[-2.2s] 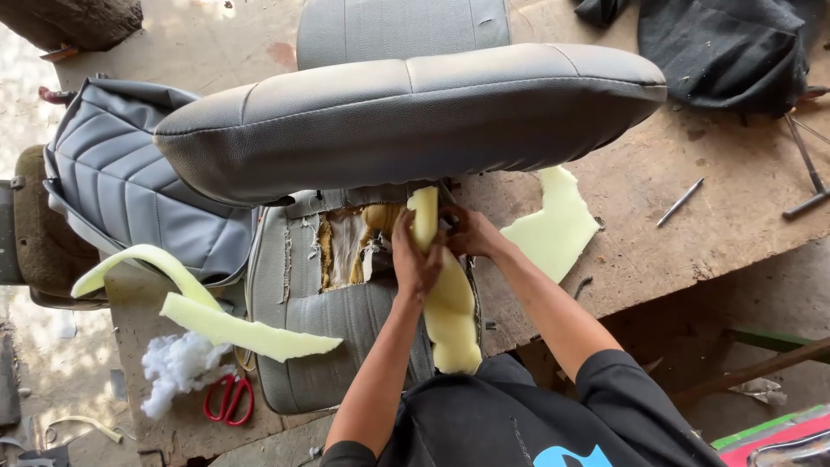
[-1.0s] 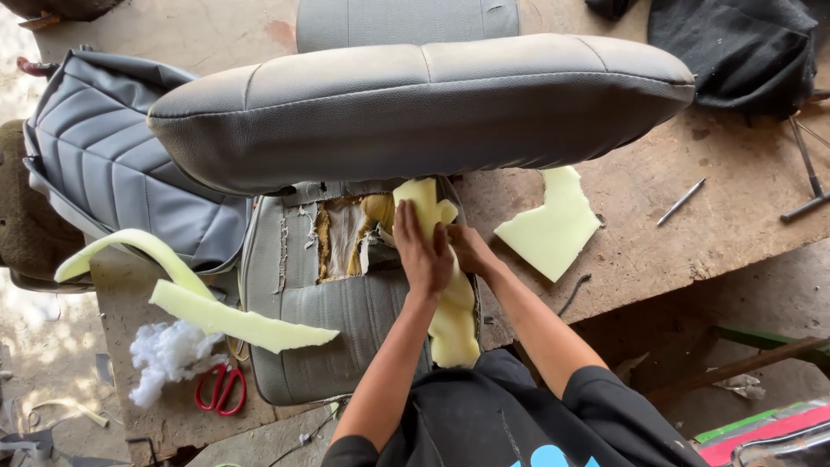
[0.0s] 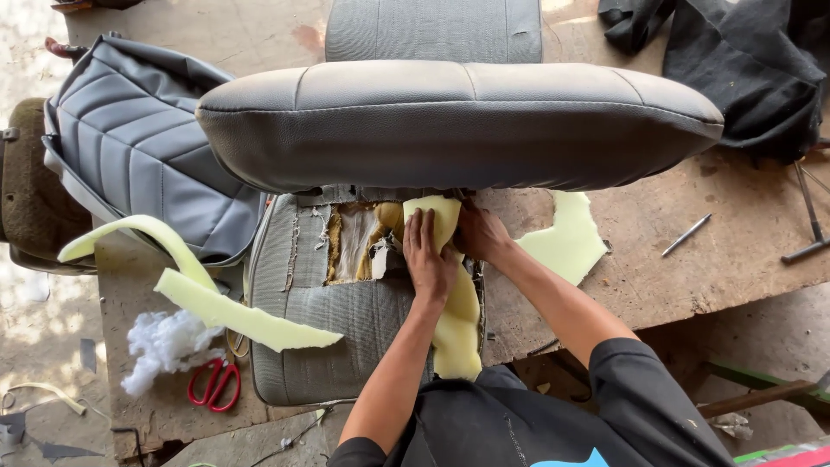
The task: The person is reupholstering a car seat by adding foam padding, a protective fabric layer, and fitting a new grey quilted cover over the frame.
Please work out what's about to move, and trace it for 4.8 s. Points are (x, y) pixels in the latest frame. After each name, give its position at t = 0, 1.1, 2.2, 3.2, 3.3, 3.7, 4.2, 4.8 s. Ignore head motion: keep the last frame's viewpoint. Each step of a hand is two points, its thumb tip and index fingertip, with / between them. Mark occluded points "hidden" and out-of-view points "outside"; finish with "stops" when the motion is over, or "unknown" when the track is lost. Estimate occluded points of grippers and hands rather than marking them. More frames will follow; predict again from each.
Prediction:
left hand: (442, 248)/(430, 209) (424, 252)/(409, 216) (454, 252)/(448, 214) (454, 239)/(454, 207) (443, 237)/(448, 208) (460, 243)/(454, 217) (454, 236)/(454, 204) (456, 254)/(452, 221)
right hand: (460, 233)/(455, 209) (463, 232)/(451, 209) (464, 179)/(469, 195) (471, 237)/(477, 232) (472, 236)/(481, 234) (476, 236)/(476, 246) (465, 238)/(477, 222) (458, 258)/(470, 228)

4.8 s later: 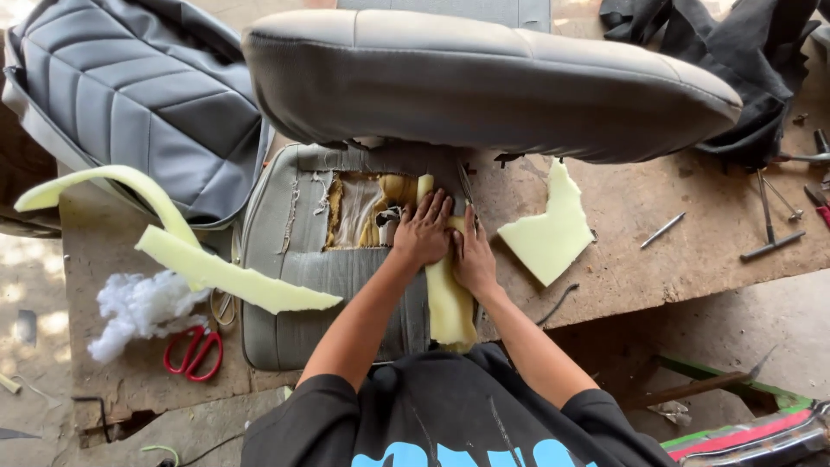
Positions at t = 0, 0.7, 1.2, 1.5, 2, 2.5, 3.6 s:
wide yellow foam pad: (445, 270) (448, 247) (449, 251) (451, 247) (449, 250) (456, 258) (480, 253)
torn grey seat cushion: (357, 259) (357, 259) (357, 259) (357, 259) (370, 264) (375, 260) (407, 255)
left hand: (453, 231)/(451, 198) (429, 277)/(420, 242) (442, 335)/(429, 319) (442, 340)/(429, 311) (303, 307)/(287, 291) (246, 320)/(255, 319) (498, 314)/(477, 294)
right hand: (457, 233)/(471, 204) (429, 295)/(438, 256) (431, 296)/(434, 264) (434, 311)/(443, 277) (440, 309)/(489, 280) (445, 308)/(494, 278) (581, 286)/(582, 266)

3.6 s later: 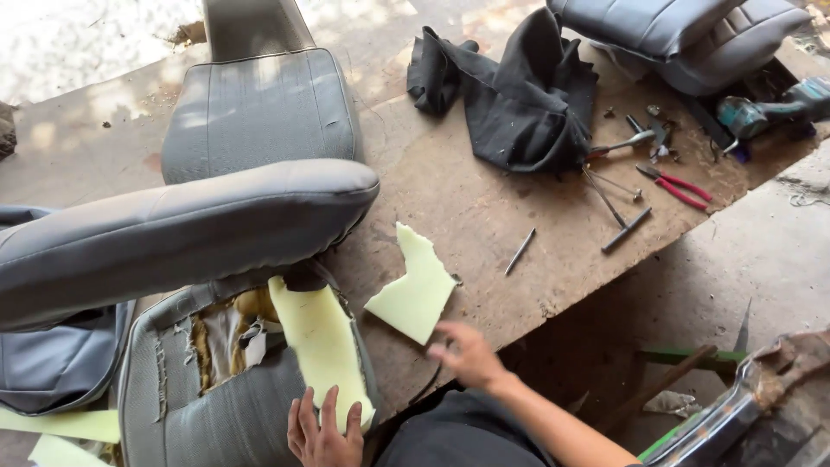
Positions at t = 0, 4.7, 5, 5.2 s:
wide yellow foam pad: (324, 350) (338, 334) stops
black fabric sheet: (519, 97) outside outside outside
right hand: (434, 347)/(436, 324) outside outside outside

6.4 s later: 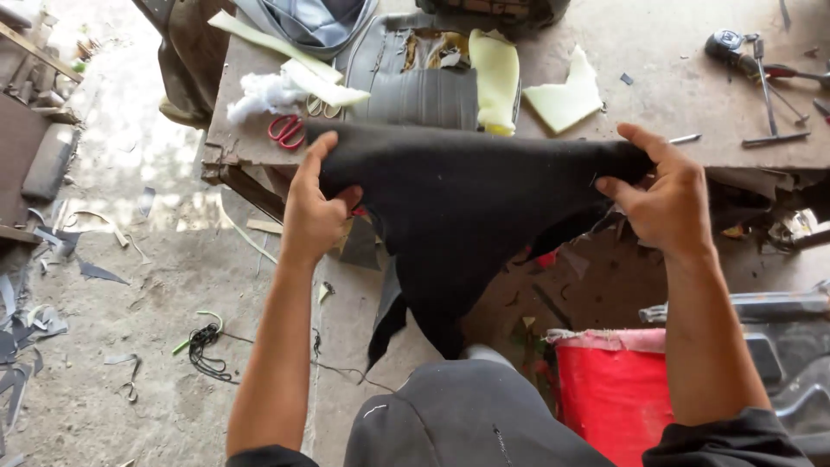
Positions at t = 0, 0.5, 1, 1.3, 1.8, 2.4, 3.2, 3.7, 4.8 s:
black fabric sheet: (460, 208) (503, 169) (483, 33) (447, 28) (444, 88) (450, 78) (451, 78) (442, 71) (425, 83)
left hand: (356, 193)/(334, 135) (376, 142)/(374, 138) (315, 11)/(310, 14) outside (381, 4)/(377, 8) (424, 27)/(413, 3) (443, 39)/(436, 5) (383, 27)/(372, 16) (354, 183)/(344, 185)
right hand: (602, 183)/(622, 132) (634, 99)/(635, 85) (640, 45)/(651, 56) (498, 9)/outside (474, 37)/(489, 26) (488, 29)/(512, 12) (492, 32)/(499, 29) (450, 70)/(457, 53) (390, 129)/(383, 101)

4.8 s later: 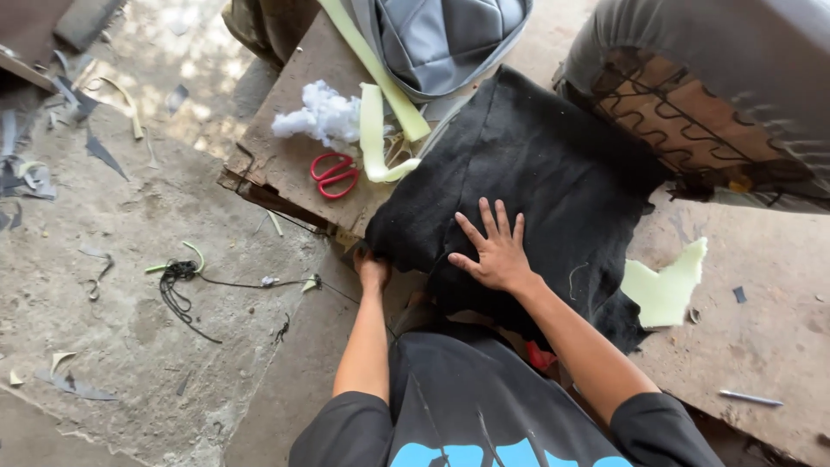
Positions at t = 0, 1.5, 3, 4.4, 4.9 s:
black fabric sheet: (519, 201) (536, 201) (541, 201) (532, 182) (529, 181)
left hand: (387, 253)/(376, 245) (396, 264)/(384, 226) (411, 190)/(407, 189) (382, 204)/(370, 195) (314, 138)/(304, 128)
right hand: (451, 259)/(459, 216) (448, 247)/(485, 194) (534, 218)/(560, 215) (478, 141)/(506, 118) (437, 146)/(453, 121)

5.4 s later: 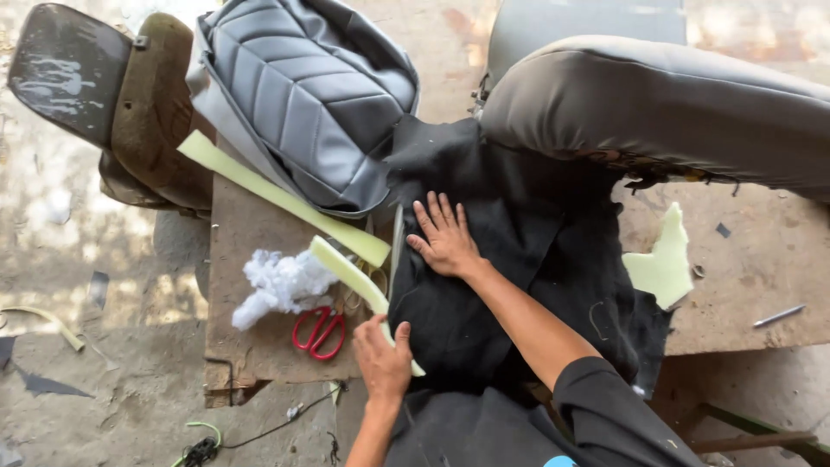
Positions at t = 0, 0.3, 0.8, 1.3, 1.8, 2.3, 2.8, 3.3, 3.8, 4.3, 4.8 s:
black fabric sheet: (512, 259) (503, 269) (496, 280) (505, 288) (503, 287) (506, 292) (505, 284) (500, 287) (494, 285) (501, 282) (501, 282)
short jagged yellow foam strip: (367, 293) (379, 294) (392, 277) (392, 277) (392, 277) (392, 277) (392, 277) (392, 277) (392, 277) (392, 277) hidden
smooth grey vinyl car seat: (668, 114) (668, 114) (668, 114) (668, 114) (668, 114) (668, 114) (668, 114) (668, 114) (668, 114) (668, 114) (708, 100)
left hand: (407, 324)/(379, 315) (384, 267)/(366, 253) (430, 179)/(430, 158) (426, 182)/(421, 177) (473, 204)/(460, 177) (472, 206)/(451, 175) (455, 176)/(460, 142) (451, 179)/(437, 149) (444, 177)/(400, 156) (470, 195)/(426, 141) (539, 113)/(523, 83)
right hand: (409, 238)/(417, 204) (522, 213)/(552, 187) (608, 210)/(606, 199) (640, 240)/(642, 233) (509, 221)/(525, 195) (555, 221)/(578, 195) (561, 217)/(585, 190) (591, 218)/(630, 199) (829, 222)/outside (813, 259)/(785, 243) outside

